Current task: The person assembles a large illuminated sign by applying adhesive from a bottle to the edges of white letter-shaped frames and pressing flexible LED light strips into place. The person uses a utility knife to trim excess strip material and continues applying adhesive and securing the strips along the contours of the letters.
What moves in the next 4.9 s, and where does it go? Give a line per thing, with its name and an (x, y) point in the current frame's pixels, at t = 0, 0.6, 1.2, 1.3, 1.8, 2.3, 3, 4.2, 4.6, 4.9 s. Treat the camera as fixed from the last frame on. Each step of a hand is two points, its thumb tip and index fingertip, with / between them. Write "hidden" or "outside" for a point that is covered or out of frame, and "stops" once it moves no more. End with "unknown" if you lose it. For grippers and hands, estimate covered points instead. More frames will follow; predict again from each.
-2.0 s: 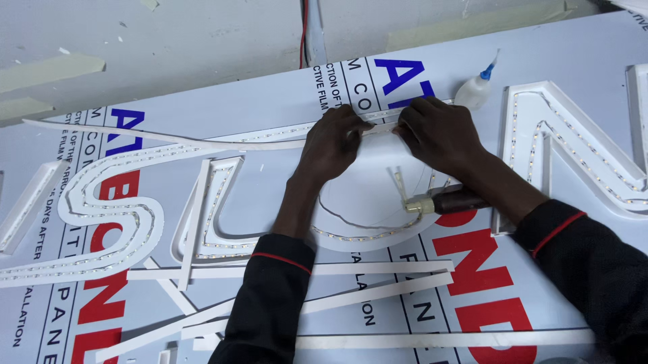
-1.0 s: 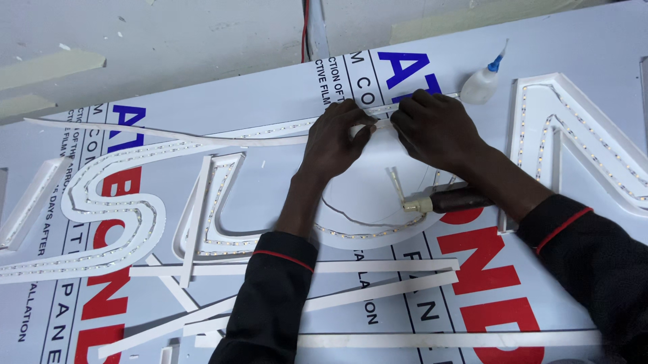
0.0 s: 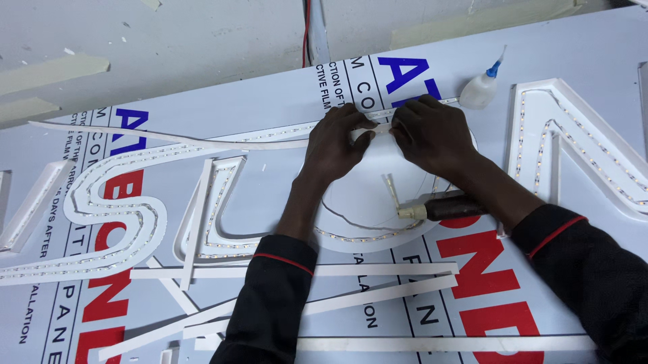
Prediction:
right hand: (395, 130)/(400, 123) (392, 128)/(396, 118) (391, 127)/(393, 119) (391, 126)/(392, 118) (401, 126)/(397, 120) (403, 124)/(405, 120) (393, 127)/(401, 121) (401, 124)/(402, 121) (409, 126)/(401, 122) (409, 126)/(402, 121)

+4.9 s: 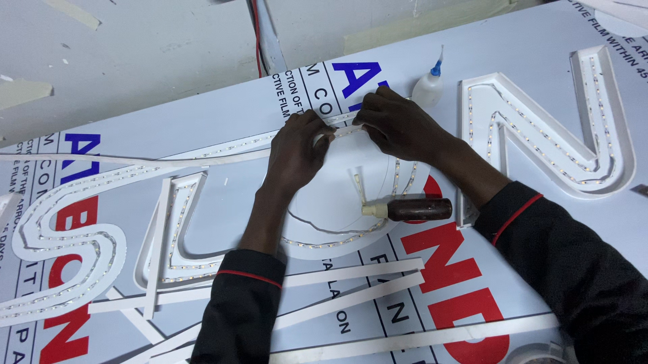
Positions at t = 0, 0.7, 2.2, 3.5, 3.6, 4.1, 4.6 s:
left hand: (330, 136)/(333, 135) (328, 138)/(333, 136) (329, 138)/(332, 138) (328, 136)/(334, 134) (329, 137)/(333, 132) (329, 138)/(333, 134) (327, 136)/(331, 120)

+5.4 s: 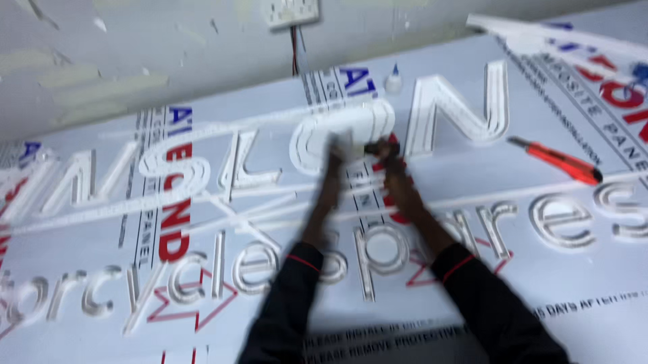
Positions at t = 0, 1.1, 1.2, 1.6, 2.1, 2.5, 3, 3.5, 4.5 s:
orange utility knife: (560, 161) (560, 161) (560, 161) (560, 161) (560, 161) (560, 161) (560, 161) (560, 161) (538, 151)
long flexible white strip: (253, 126) (253, 126) (253, 126) (254, 118) (249, 119) (239, 118) (238, 121) (236, 120) (244, 121)
left hand: (334, 150)/(331, 140) (299, 148)/(287, 131) (313, 149)/(298, 129) (283, 126)/(291, 111) (303, 113)/(300, 118) (297, 112)/(301, 111) (297, 117)/(301, 114) (297, 118)/(303, 114) (297, 119)/(300, 109)
right hand: (405, 158)/(400, 143) (372, 160)/(380, 134) (371, 159)/(380, 134) (374, 159)/(382, 138) (381, 156)/(388, 138) (381, 152)/(388, 135) (390, 133)/(405, 117) (381, 88)/(392, 72) (538, 160)/(543, 146)

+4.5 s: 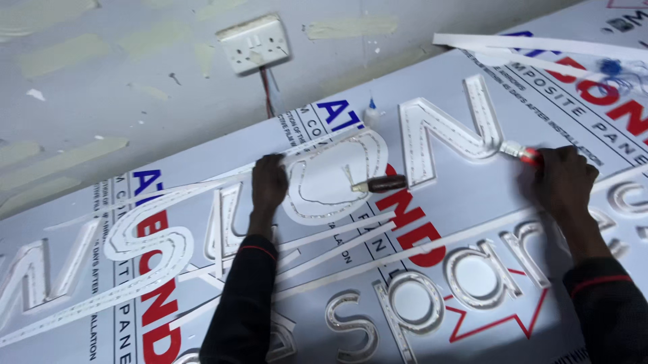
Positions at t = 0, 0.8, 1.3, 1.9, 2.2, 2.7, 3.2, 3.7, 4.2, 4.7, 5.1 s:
white glue bottle with blue nozzle: (372, 114) (372, 114) (372, 114) (372, 114) (372, 114) (372, 114) (372, 114) (372, 114) (372, 114) (372, 114) (339, 128)
orange utility knife: (533, 158) (309, 181) (307, 182) (305, 181) (305, 181) (304, 181) (298, 181) (320, 220) (319, 225) (327, 242) (327, 242)
long flexible white strip: (225, 182) (213, 186) (209, 185) (209, 185) (212, 185) (211, 186) (207, 185) (207, 187) (209, 188) (213, 184) (214, 183)
right hand: (540, 169)/(540, 154) (299, 184)/(304, 168) (297, 183)/(304, 174) (294, 183)/(300, 170) (295, 185)/(301, 167) (294, 185)/(298, 170) (287, 192)/(293, 167) (301, 228)/(307, 209) (304, 232)/(311, 214) (370, 124)/(388, 97) (333, 136)/(330, 114)

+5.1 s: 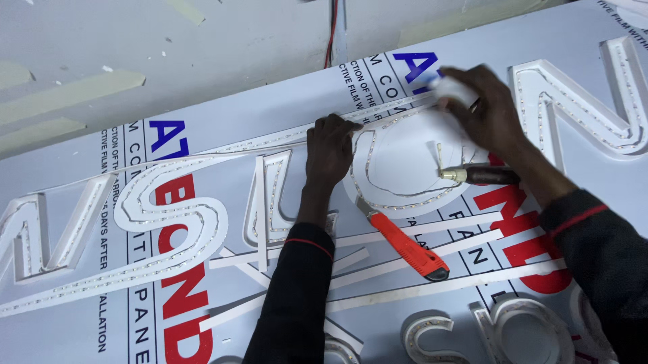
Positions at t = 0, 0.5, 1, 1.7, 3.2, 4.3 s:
white glue bottle with blue nozzle: (452, 91) (393, 130) (389, 134) (409, 125) (447, 111) (506, 101)
right hand: (440, 102)/(443, 67) (387, 134)/(384, 120) (393, 139)/(382, 131) (408, 130)/(401, 122) (436, 121)/(447, 105) (494, 118)/(523, 69)

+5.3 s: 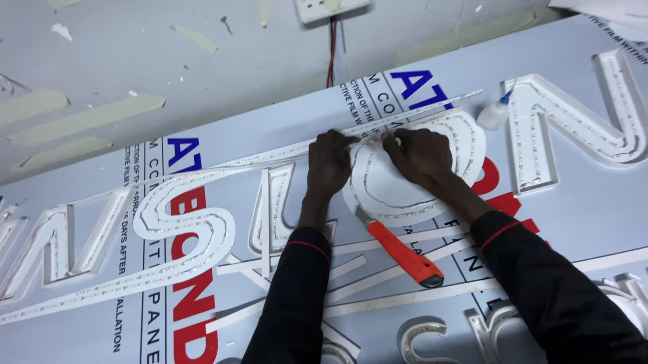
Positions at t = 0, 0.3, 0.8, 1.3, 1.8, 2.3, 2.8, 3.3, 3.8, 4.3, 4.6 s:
brown bottle with cream nozzle: (410, 147) (407, 149) (549, 155) (582, 166) (588, 178) (594, 177) stops
orange utility knife: (402, 252) (402, 252) (402, 252) (402, 252) (402, 252) (402, 252) (402, 252) (434, 229) (630, 214) stops
long flexible white strip: (268, 163) (266, 164) (270, 164) (271, 164) (280, 169) (450, 175) (377, 189) (339, 221) (418, 216) (414, 207) (406, 227)
left hand: (346, 150)/(358, 142) (345, 148)/(357, 143) (337, 163)/(347, 142) (331, 157)/(337, 142) (349, 152)/(353, 146) (455, 200)/(478, 185) (406, 188)/(411, 165) (379, 160)/(376, 137) (391, 116)/(387, 115) (344, 122)/(345, 109) (381, 147)/(385, 140)
right hand: (383, 136)/(402, 155) (385, 135)/(401, 154) (533, 159)/(545, 139) (574, 155)/(590, 134) (532, 166)/(531, 159) (495, 195)/(486, 175) (504, 200)/(499, 188) (442, 247)/(432, 211) (502, 208)/(506, 177) (433, 250)/(418, 207) (432, 248)/(419, 234)

